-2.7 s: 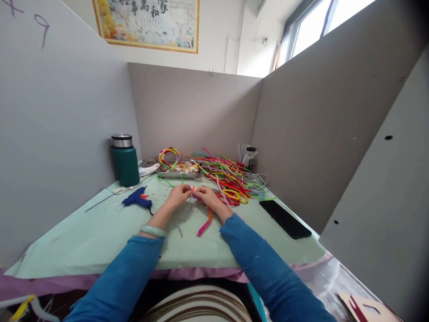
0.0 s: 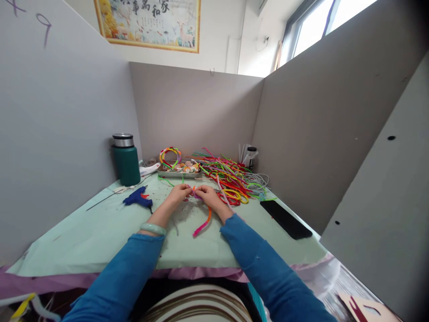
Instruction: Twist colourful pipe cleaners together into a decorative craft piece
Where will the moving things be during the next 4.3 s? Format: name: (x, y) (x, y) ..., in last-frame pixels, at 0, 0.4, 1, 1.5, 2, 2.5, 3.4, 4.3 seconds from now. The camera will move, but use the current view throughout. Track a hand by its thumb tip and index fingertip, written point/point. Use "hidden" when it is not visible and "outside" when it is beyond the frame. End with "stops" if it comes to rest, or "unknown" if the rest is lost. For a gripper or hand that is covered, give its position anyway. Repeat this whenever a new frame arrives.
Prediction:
headband wrapped in pink and orange pipe cleaners: (199, 199) (198, 200) (196, 200) (196, 196) (193, 191) stops
red-handled scissors: hidden hidden (218, 193) (216, 185) (206, 191) stops
left hand: (195, 190)/(192, 192) (197, 191)/(192, 194) (193, 191)/(191, 192) (189, 186)/(187, 188) (185, 184)/(182, 185) (182, 183)/(180, 183) stops
right hand: (195, 192)/(196, 194) (194, 192)/(196, 196) (223, 194)/(221, 191) (212, 189)/(213, 179) (210, 197)/(204, 188) (210, 198)/(205, 190) (210, 195)/(204, 187) (206, 198)/(201, 190)

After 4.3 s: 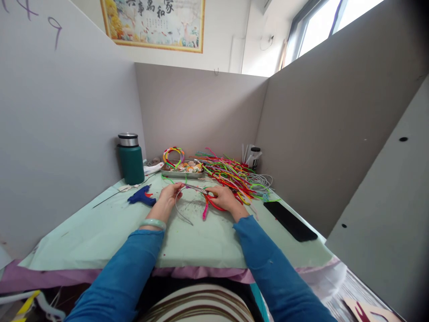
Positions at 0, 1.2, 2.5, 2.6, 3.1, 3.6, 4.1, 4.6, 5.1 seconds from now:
red-handled scissors: (206, 193) (223, 194) (223, 194) (223, 194) (223, 194) (223, 194) hidden hidden hidden
left hand: (183, 184)/(181, 183) (191, 185)/(188, 185) (198, 190)/(194, 191) (197, 190)/(194, 191) (198, 191)/(195, 192) (194, 189)/(193, 185) (198, 194)/(203, 192) (198, 194)/(201, 195) (200, 193)/(199, 197)
right hand: (209, 198)/(205, 190) (202, 191)/(199, 189) (202, 190)/(203, 195) (203, 189)/(202, 193) (200, 194)/(201, 196) stops

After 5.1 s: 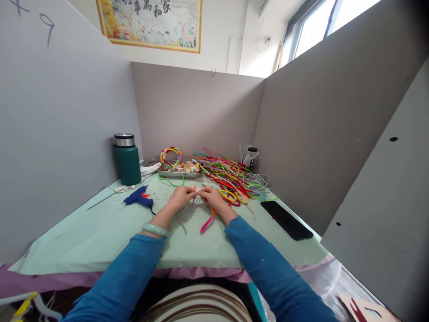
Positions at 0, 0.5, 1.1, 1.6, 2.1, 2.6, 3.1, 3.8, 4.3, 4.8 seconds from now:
left hand: (197, 193)/(196, 198) (199, 196)/(198, 198) (196, 197)/(197, 197) (197, 195)/(195, 201) (196, 194)/(192, 201) (195, 189)/(194, 197) (194, 191)/(196, 188) (193, 191)/(197, 191) (196, 192)/(198, 188) (194, 194)/(195, 192)

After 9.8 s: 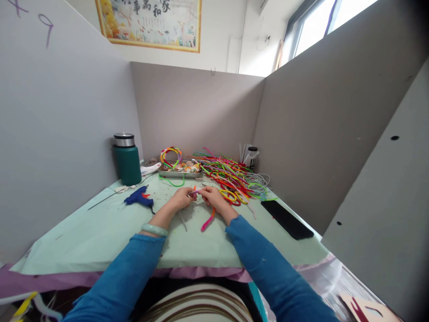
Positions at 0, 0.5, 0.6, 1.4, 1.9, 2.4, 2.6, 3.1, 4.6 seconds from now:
left hand: (196, 200)/(196, 199) (199, 193)/(196, 197) (199, 192)/(197, 196) (199, 191)/(193, 199) (199, 189)/(194, 195) (201, 190)/(192, 196) (200, 191)/(192, 196) (196, 191)/(193, 194) (196, 192)/(196, 193)

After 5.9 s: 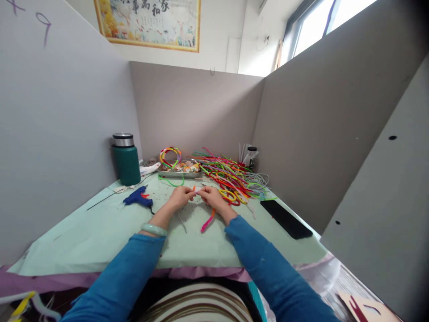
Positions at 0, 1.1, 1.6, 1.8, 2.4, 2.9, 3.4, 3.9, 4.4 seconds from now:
headband wrapped in pink and orange pipe cleaners: (197, 193) (199, 200) (200, 202) stops
pale pink pipe cleaner: (240, 199) (235, 188) (230, 177) (218, 187) (207, 186) (209, 194) (193, 206) (189, 213) (193, 224)
left hand: (199, 193)/(193, 199) (194, 197)/(193, 201) (193, 197)/(194, 197) (199, 192)/(198, 197) (209, 200)/(205, 202) (206, 197)/(203, 205) (205, 194)/(198, 202) stops
right hand: (198, 192)/(200, 196) (237, 185)/(238, 183) (224, 179)/(223, 183) (215, 179)/(212, 182) (209, 177)/(203, 180) (227, 174)/(221, 180) (204, 182)/(201, 188) (207, 180)/(203, 185) (203, 182)/(200, 186)

